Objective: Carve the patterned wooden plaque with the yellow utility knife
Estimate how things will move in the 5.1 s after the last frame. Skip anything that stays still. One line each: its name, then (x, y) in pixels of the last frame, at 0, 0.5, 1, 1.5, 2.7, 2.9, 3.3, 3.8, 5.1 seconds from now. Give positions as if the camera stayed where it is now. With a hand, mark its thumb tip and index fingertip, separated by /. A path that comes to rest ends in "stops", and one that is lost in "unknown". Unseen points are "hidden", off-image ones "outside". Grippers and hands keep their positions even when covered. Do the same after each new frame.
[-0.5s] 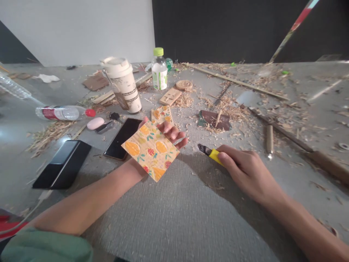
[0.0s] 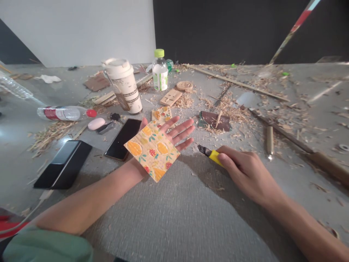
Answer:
square wooden plaque with fruit and pineapple pattern: (152, 151) (179, 132) (187, 128) (188, 131) (189, 129) (188, 129) stops
yellow and black utility knife: (216, 157) (217, 155) (222, 151) (223, 153) stops
left hand: (149, 114)/(178, 118) (159, 116)/(160, 125) (178, 143)/(180, 130) (180, 148)/(181, 126) (167, 136)/(184, 113) (165, 137)/(182, 113) (165, 137)/(181, 113) (165, 137)/(181, 112) (171, 143)/(179, 115)
right hand: (216, 154)/(220, 168) (217, 152)/(223, 167) (223, 147)/(232, 164) (217, 152)/(220, 149) (218, 151)/(219, 151) (218, 151)/(218, 150) (221, 149)/(218, 149) (224, 149)/(222, 154) (220, 151)/(225, 160)

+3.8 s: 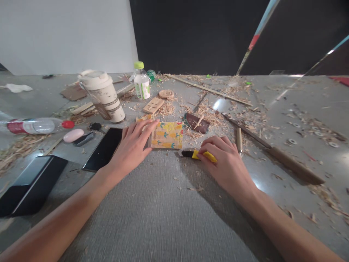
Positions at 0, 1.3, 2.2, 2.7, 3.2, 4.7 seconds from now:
square wooden plaque with fruit and pineapple pattern: (167, 135) (168, 135) (168, 154) (170, 158) (168, 160) (170, 155)
yellow and black utility knife: (201, 155) (202, 155) (210, 152) (210, 153) (205, 153) (209, 155)
left hand: (148, 144)/(160, 120) (154, 149)/(159, 123) (166, 165)/(170, 153) (173, 177)/(174, 147) (171, 177)/(172, 142) (173, 175)/(171, 140)
right hand: (201, 152)/(200, 156) (198, 154)/(203, 162) (200, 151)/(209, 155) (199, 152)/(207, 155) (200, 151)/(205, 155) (203, 154)/(204, 153)

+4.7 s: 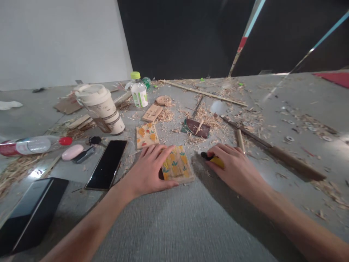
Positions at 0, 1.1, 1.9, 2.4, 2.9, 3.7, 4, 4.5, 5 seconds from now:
yellow and black utility knife: (214, 160) (230, 147) (208, 146) (206, 149) stops
left hand: (182, 186)/(175, 148) (175, 189)/(172, 144) (174, 179)/(170, 135) (175, 180)/(170, 135) (175, 180)/(170, 136) (175, 180)/(170, 135) (176, 181)/(170, 136) (178, 179)/(170, 154) (178, 180)/(168, 156)
right hand: (209, 159)/(208, 159) (232, 147)/(231, 131) (208, 153)/(205, 145) (206, 154)/(203, 148) (205, 156)/(202, 151) stops

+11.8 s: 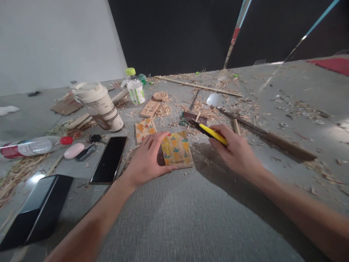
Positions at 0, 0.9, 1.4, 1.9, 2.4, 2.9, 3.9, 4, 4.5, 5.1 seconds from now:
yellow and black utility knife: (210, 132) (203, 153) (205, 152) (205, 152) (204, 151) (204, 154) (201, 152) (201, 152) (202, 153) (206, 160)
right hand: (211, 139)/(207, 133) (202, 155)/(204, 153) (205, 156)/(207, 153) (204, 156)/(208, 154) (203, 155)/(206, 153) (202, 158)/(204, 155) (199, 156)/(200, 152) (199, 156)/(199, 151) (200, 158)/(200, 152) (205, 163)/(202, 158)

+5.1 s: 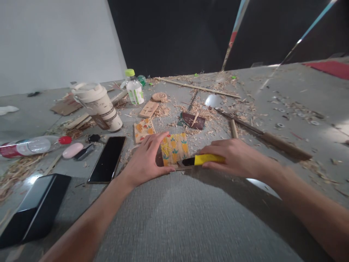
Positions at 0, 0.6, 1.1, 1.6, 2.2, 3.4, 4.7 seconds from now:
square wooden plaque with fruit and pineapple pattern: (176, 151) (169, 143) stops
yellow and black utility knife: (203, 159) (194, 152) (190, 156) (192, 156) (194, 155) (195, 154) (198, 151)
left hand: (176, 170)/(169, 134) (174, 159)/(162, 129) (171, 158)/(162, 128) (174, 158)/(163, 128) stops
right hand: (202, 162)/(200, 157) (195, 160)/(191, 149) (195, 163)/(182, 152) (195, 162)/(184, 151) (198, 161)/(184, 151) (198, 158)/(187, 149) (202, 153)/(190, 147)

